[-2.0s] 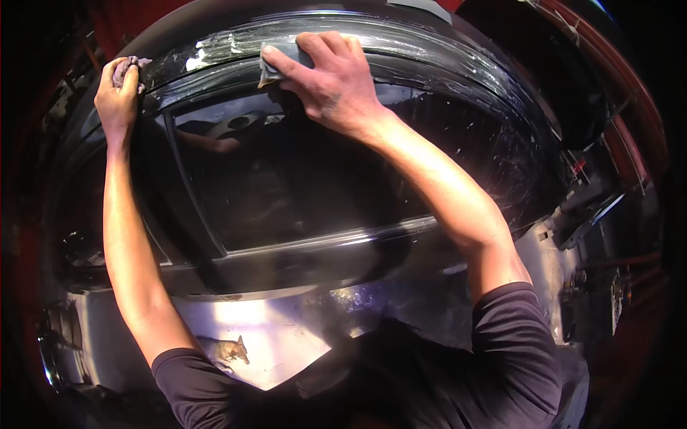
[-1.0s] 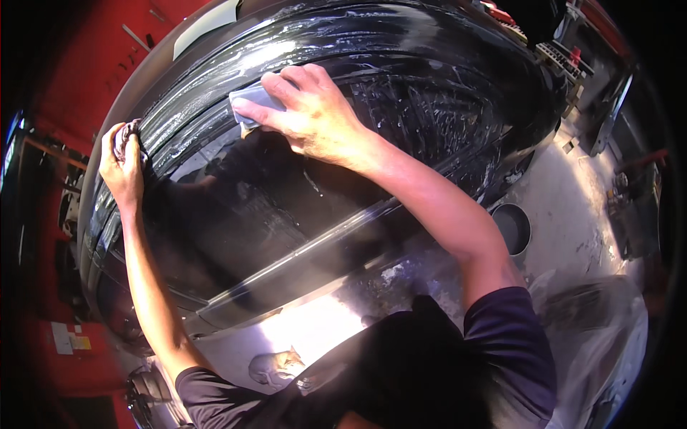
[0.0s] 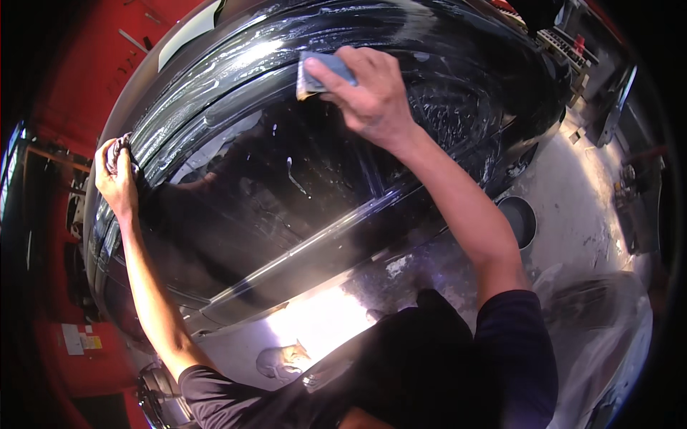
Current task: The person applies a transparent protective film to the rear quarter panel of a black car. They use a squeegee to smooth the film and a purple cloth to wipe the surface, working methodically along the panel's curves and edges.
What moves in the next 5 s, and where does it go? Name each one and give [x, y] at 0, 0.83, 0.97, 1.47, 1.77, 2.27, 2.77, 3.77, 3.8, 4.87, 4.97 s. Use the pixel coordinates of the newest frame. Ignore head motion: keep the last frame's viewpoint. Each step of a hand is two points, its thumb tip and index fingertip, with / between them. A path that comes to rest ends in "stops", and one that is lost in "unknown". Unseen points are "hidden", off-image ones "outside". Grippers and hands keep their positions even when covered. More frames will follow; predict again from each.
gray-blue sanding block (squeegee): [322, 73] [289, 85] [445, 70] [459, 75] [344, 74] [475, 198] [467, 208] [406, 227] [404, 228] [511, 199] [522, 200]
purple cloth: [118, 152] [116, 150] [113, 152] [114, 146] [114, 152] [310, 47] [367, 46] [133, 203] [126, 212] [428, 58] [457, 66]
left hand: [123, 144]/[118, 136] [120, 143]/[117, 136] [118, 145]/[113, 139] [118, 142]/[114, 134] [118, 146]/[114, 140] [327, 81]/[331, 63] [373, 69]/[373, 52] [135, 197]/[121, 197] [128, 205]/[116, 205] [444, 78]/[448, 65] [468, 86]/[472, 74]
right hand: [331, 97]/[308, 70] [328, 95]/[300, 75] [442, 87]/[444, 60] [449, 89]/[457, 61] [362, 88]/[346, 59] [474, 207]/[478, 187] [467, 213]/[468, 196] [408, 237]/[402, 216] [406, 239]/[399, 217] [516, 212]/[508, 189] [527, 212]/[520, 189]

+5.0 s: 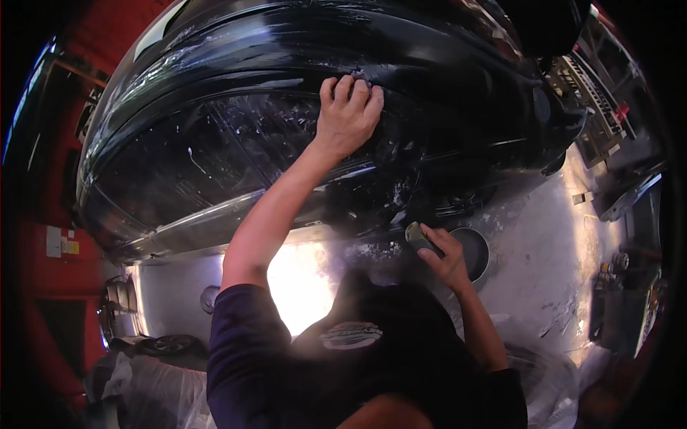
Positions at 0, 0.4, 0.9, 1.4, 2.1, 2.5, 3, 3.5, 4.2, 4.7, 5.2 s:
gray-blue sanding block (squeegee): [420, 239] [430, 244] [423, 235] [406, 174] [389, 105] [402, 108] [387, 109] [372, 115] [414, 187] [434, 208] [444, 203]
purple cloth: [361, 79] [427, 139] [297, 108] [142, 78] [112, 127] [93, 152] [140, 86] [357, 29] [235, 34] [389, 136] [359, 171]
left hand: [373, 103]/[377, 90] [414, 166]/[425, 157] [304, 135]/[303, 118] [146, 74]/[138, 69] [111, 126]/[109, 119] [92, 151]/[90, 147] [140, 86]/[141, 78] [363, 73]/[368, 56] [247, 49]/[250, 32] [372, 168]/[391, 159] [361, 184]/[365, 175]
right hand: [420, 253]/[423, 226] [430, 256]/[433, 231] [420, 238]/[426, 218] [404, 183]/[410, 157] [385, 115]/[397, 89] [394, 119]/[412, 94] [383, 122]/[396, 95] [372, 125]/[377, 96] [414, 201]/[422, 174] [433, 220]/[442, 195] [446, 207]/[453, 189]

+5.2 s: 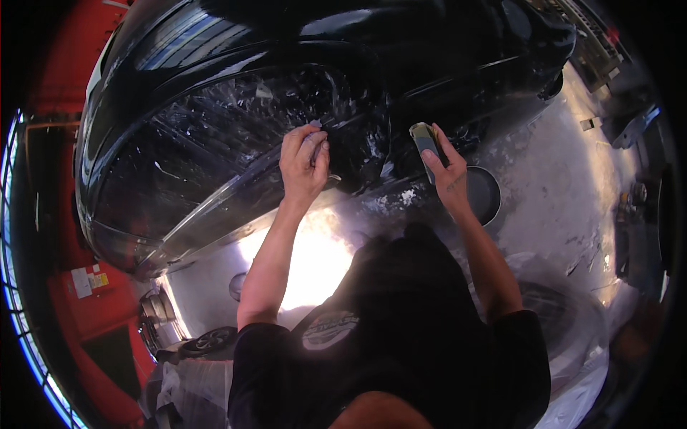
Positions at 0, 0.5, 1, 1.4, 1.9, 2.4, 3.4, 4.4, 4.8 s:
gray-blue sanding block (squeegee): [425, 145] [417, 146] [440, 190] [428, 197] [465, 161] [414, 86] [382, 84] [263, 67] [261, 72]
purple cloth: [317, 131] [328, 172] [335, 202] [356, 185] hidden hidden [186, 79] [188, 83] [187, 85]
left hand: [323, 144]/[323, 134] [332, 167]/[332, 163] [336, 197]/[325, 181] [361, 182]/[353, 164] [369, 181]/[350, 162] [365, 192]/[350, 172] [190, 63]/[188, 59] [185, 65]/[187, 60] [180, 68]/[182, 62]
right hand: [426, 149]/[433, 128] [418, 139]/[416, 122] [438, 188]/[446, 171] [425, 199]/[434, 174] [462, 160]/[463, 136] [409, 87]/[413, 61] [373, 98]/[404, 78] [275, 89]/[271, 52] [271, 96]/[262, 59]

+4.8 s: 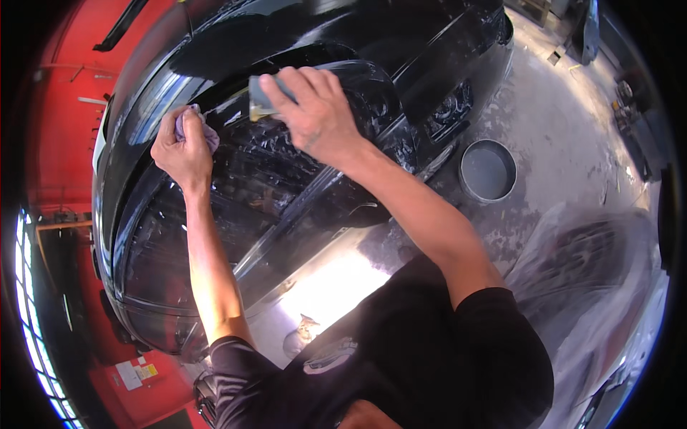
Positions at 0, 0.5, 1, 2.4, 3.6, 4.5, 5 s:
gray-blue sanding block (squeegee): [267, 95] [367, 74] [366, 74] [377, 77] [386, 130] [387, 108] [367, 132]
right hand: [281, 118]/[266, 81] [364, 89]/[373, 55] [360, 91]/[377, 59] [376, 94]/[385, 66] [378, 129]/[400, 117] [386, 98]/[408, 110] [369, 114]/[396, 121]

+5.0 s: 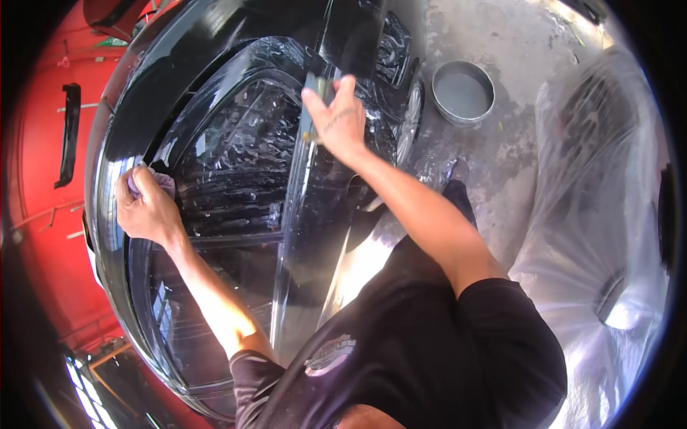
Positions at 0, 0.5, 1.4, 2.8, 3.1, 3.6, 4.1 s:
gray-blue sanding block (squeegee): [317, 105] [308, 73] [288, 44] [279, 49] [301, 55] [239, 60] [305, 85]
right hand: [306, 86]/[338, 80] [295, 75]/[327, 61] [280, 59]/[307, 40] [268, 64]/[287, 41] [285, 70]/[299, 44] [247, 76]/[259, 47] [289, 86]/[315, 68]

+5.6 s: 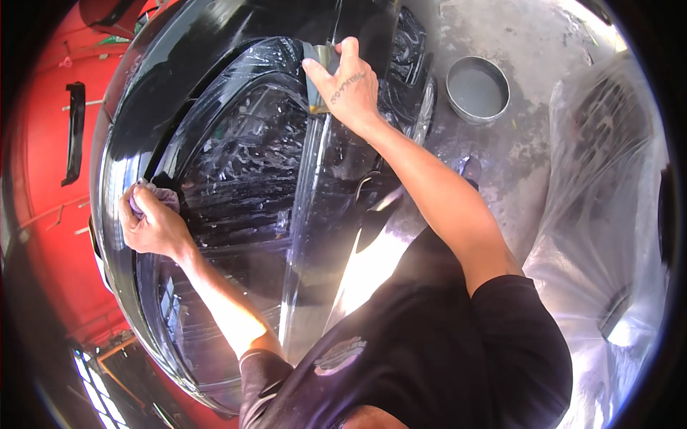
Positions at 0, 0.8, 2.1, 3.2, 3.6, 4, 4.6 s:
gray-blue sanding block (squeegee): [319, 75] [232, 80] [232, 88] [178, 153] [183, 136] [200, 112] [361, 46]
purple cloth: [157, 199] [175, 201] [168, 194] [174, 201] [176, 199] [170, 190] [162, 176]
left hand: [138, 192]/[143, 186] [138, 193]/[141, 188] [142, 187]/[145, 181] [139, 190]/[142, 183] [139, 187]/[140, 180] [141, 190]/[145, 183] [156, 164]/[150, 162]
right hand: [309, 76]/[340, 63] [253, 97]/[243, 63] [248, 106]/[219, 86] [210, 148]/[177, 135] [212, 139]/[184, 114] [223, 124]/[199, 92] [361, 29]/[352, 30]

